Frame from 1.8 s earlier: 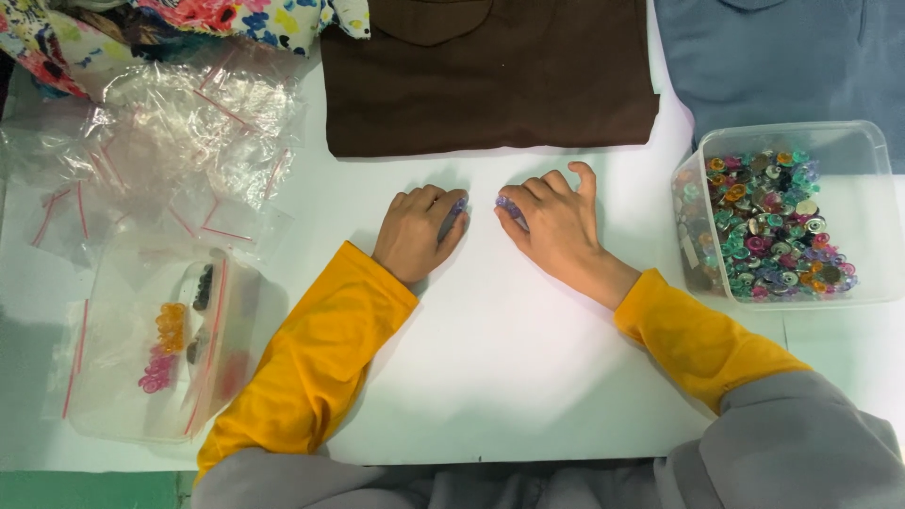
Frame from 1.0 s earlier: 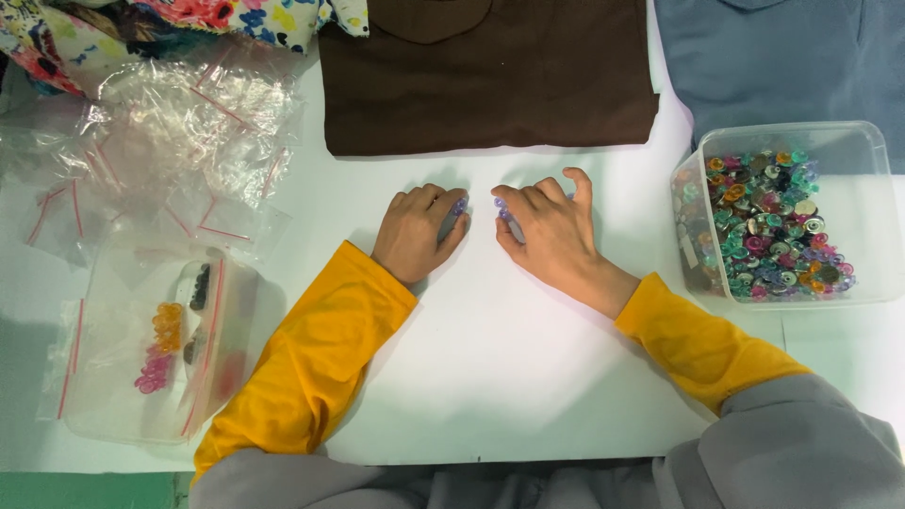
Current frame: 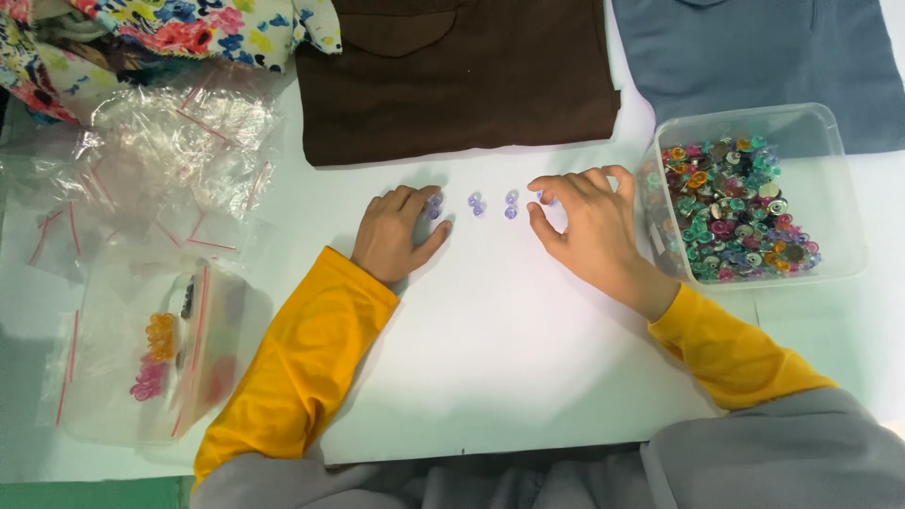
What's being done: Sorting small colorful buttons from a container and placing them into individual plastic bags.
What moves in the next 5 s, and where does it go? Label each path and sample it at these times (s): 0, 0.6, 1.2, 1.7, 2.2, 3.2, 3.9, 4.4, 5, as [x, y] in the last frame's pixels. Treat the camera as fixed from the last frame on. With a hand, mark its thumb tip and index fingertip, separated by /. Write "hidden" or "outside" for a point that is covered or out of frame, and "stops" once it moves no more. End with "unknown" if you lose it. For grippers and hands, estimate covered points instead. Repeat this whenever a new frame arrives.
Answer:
pair of purple buttons: hidden hidden hidden hidden hidden hidden hidden [678, 162] [391, 214]
left hand: [445, 223]/[434, 193] [602, 188]/[607, 143] [705, 261]/[725, 172] [687, 213]/[694, 192] [720, 183]/[718, 169] [676, 193]/[695, 178] [715, 184]/[709, 177] [670, 170]/[668, 161] [384, 224]/[385, 209]
right hand: [534, 204]/[533, 191] [653, 189]/[658, 162] [711, 243]/[730, 193] [730, 212]/[742, 179] [777, 196]/[765, 178] [728, 208]/[728, 198] [749, 187]/[746, 208] [725, 155]/[711, 155] [401, 218]/[401, 215]

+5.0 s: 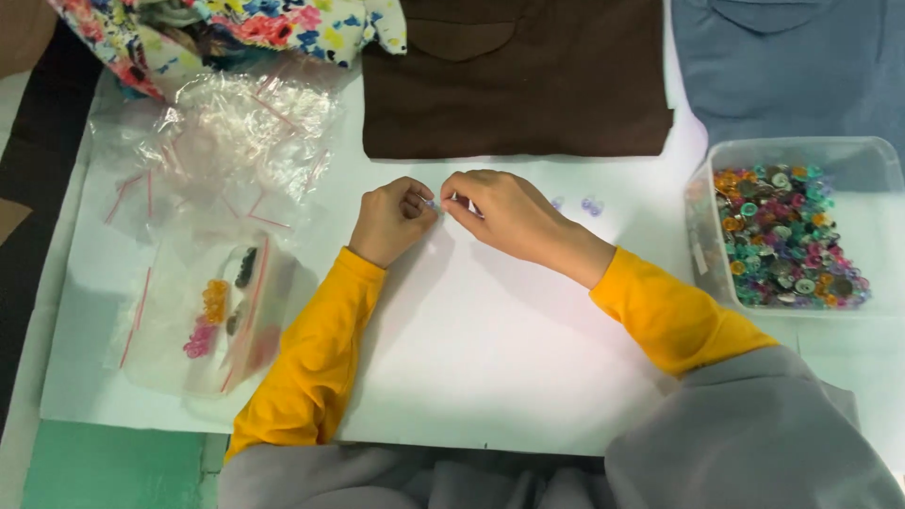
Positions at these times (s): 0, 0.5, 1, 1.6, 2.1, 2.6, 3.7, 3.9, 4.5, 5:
small clear zip bag: hidden hidden hidden hidden hidden [389, 237] [469, 218] [457, 222] [446, 225] [368, 189]
pair of purple buttons: [438, 204] [422, 206] [418, 208] stops
left hand: [428, 213]/[430, 200] [425, 220]/[421, 207] [419, 218]/[415, 209] [366, 240]/[340, 220] [352, 231]/[343, 209] [396, 245]/[391, 241] [484, 248]/[454, 196] [476, 239]/[455, 190] [476, 245]/[451, 195] [384, 201]/[353, 161]
right hand: [449, 206]/[450, 203] [421, 209]/[421, 201] [421, 206]/[418, 197] [362, 224]/[354, 207] [360, 247]/[337, 214] [399, 228]/[386, 213] [489, 193]/[484, 189] [473, 197]/[468, 195] [464, 203]/[452, 189] [456, 178]/[443, 172]

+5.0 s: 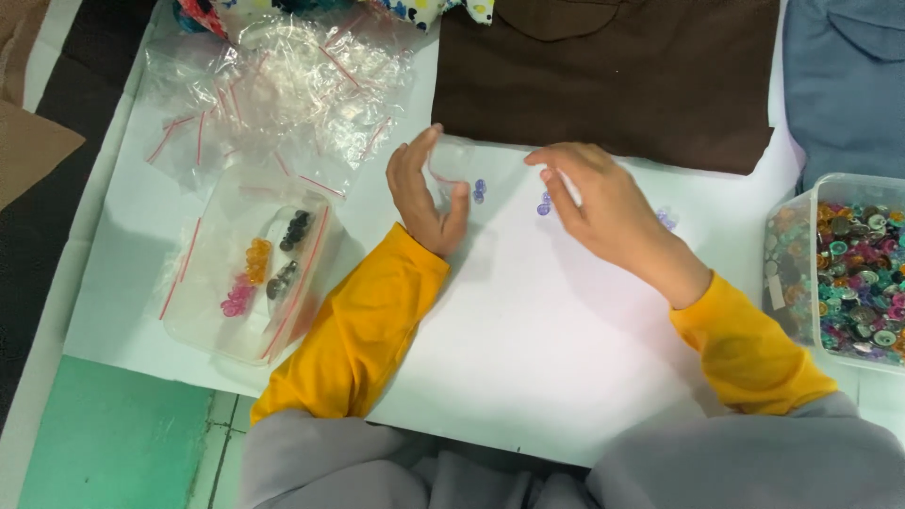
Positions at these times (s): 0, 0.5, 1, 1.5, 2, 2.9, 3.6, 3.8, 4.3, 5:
small clear zip bag: [447, 170] [444, 155] [510, 202] [510, 202] [499, 182] [517, 220] [529, 183] [554, 164] [570, 202] [574, 202]
pair of purple buttons: [626, 217] [626, 217] [626, 217] [626, 217] [626, 217] hidden hidden hidden [604, 186] hidden
pair of purple buttons: [479, 191] [516, 186] [570, 178] hidden hidden hidden hidden hidden hidden hidden
left hand: [462, 185]/[436, 136] [445, 166]/[431, 123] [524, 222]/[514, 164] [522, 220]/[519, 167] [499, 196]/[503, 150] [521, 239]/[531, 185] [527, 203]/[532, 152] [553, 184]/[558, 134] [583, 219]/[589, 164] [579, 222]/[587, 171]
right hand: [546, 171]/[532, 162] [516, 234]/[499, 228] [570, 186]/[564, 165] [560, 187]/[537, 173] [557, 223]/[546, 214] [543, 215]/[528, 210] [586, 219]/[568, 182] [593, 220]/[576, 217] [595, 189]/[598, 176] [616, 175]/[623, 163]

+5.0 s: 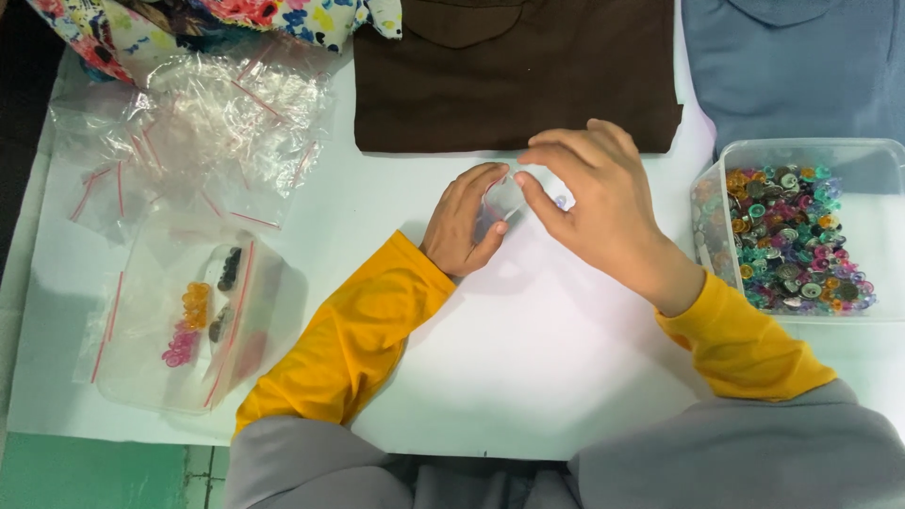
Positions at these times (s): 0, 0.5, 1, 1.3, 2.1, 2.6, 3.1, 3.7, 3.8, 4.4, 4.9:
small clear zip bag: [496, 202] [501, 201] [505, 200] [498, 212] [474, 184] [499, 228] [485, 204] [522, 149] [517, 147] [535, 155] [510, 161]
pair of purple buttons: [561, 201] [553, 187] [546, 175] hidden hidden hidden hidden hidden hidden hidden hidden
left hand: [504, 221]/[504, 171] [504, 219]/[504, 168] [507, 222]/[507, 169] [508, 224]/[509, 174] [457, 177]/[473, 142] [493, 221]/[529, 190] [444, 187]/[498, 156] [503, 190]/[505, 183] [502, 188]/[505, 182] [506, 192]/[512, 187] [510, 202]/[509, 185]
right hand: [519, 174]/[523, 162] [557, 216]/[543, 195] [541, 178]/[538, 175] [513, 200]/[506, 192] [571, 208]/[570, 207] [516, 210]/[500, 202] [492, 236]/[494, 214] [523, 182]/[522, 191] [524, 187]/[523, 192] [537, 200]/[527, 192] [526, 202]/[520, 194]

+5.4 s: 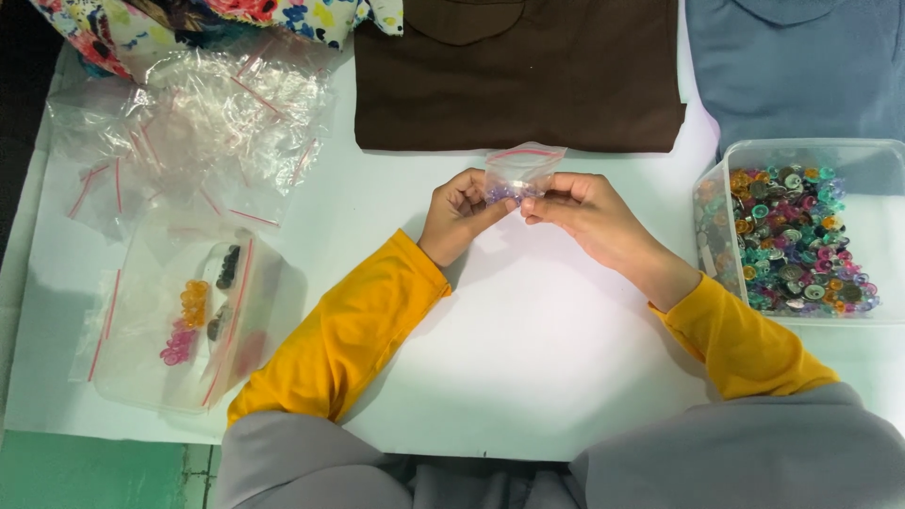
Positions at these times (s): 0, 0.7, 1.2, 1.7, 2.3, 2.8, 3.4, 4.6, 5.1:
small clear zip bag: [519, 173] [512, 172] [516, 162] [511, 164] [520, 171] [525, 165] [514, 185] [543, 166] [539, 168]
right hand: [525, 204]/[519, 197] [522, 204]/[520, 197] [522, 195]/[517, 197] [522, 201]/[515, 200] [515, 203]/[517, 198] [513, 197]/[514, 196] [501, 213]/[499, 200] [524, 181]/[516, 179] [521, 186]/[516, 173]

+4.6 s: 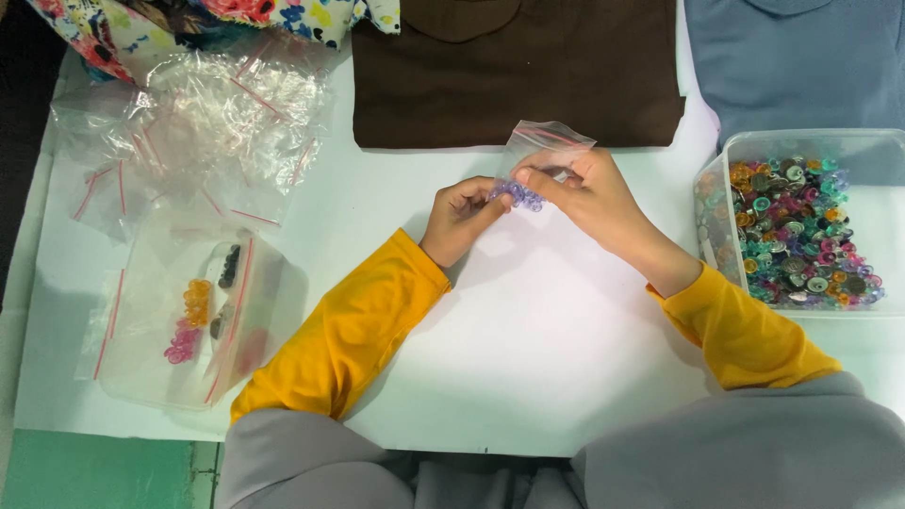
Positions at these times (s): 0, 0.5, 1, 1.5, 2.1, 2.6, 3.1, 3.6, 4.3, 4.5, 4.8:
small clear zip bag: [539, 161] [535, 164] [534, 156] [523, 174] [525, 161] [527, 161] [518, 170] [509, 157] [508, 152] [507, 156] [507, 173]
left hand: [513, 198]/[513, 193] [506, 195]/[507, 200] [518, 207]/[520, 180] [518, 212]/[513, 194] [516, 206]/[511, 193] [504, 191]/[505, 179] [505, 192]/[501, 192] [502, 185]/[499, 187] [504, 186]/[499, 179] [506, 191]/[501, 186] [502, 197]/[500, 189]
right hand: [519, 177]/[511, 175] [517, 182]/[512, 169] [520, 178]/[516, 175] [520, 198]/[512, 172] [524, 189]/[522, 159] [519, 192]/[520, 167] [522, 180]/[520, 176] [514, 206]/[515, 163] [519, 200]/[513, 182] stops

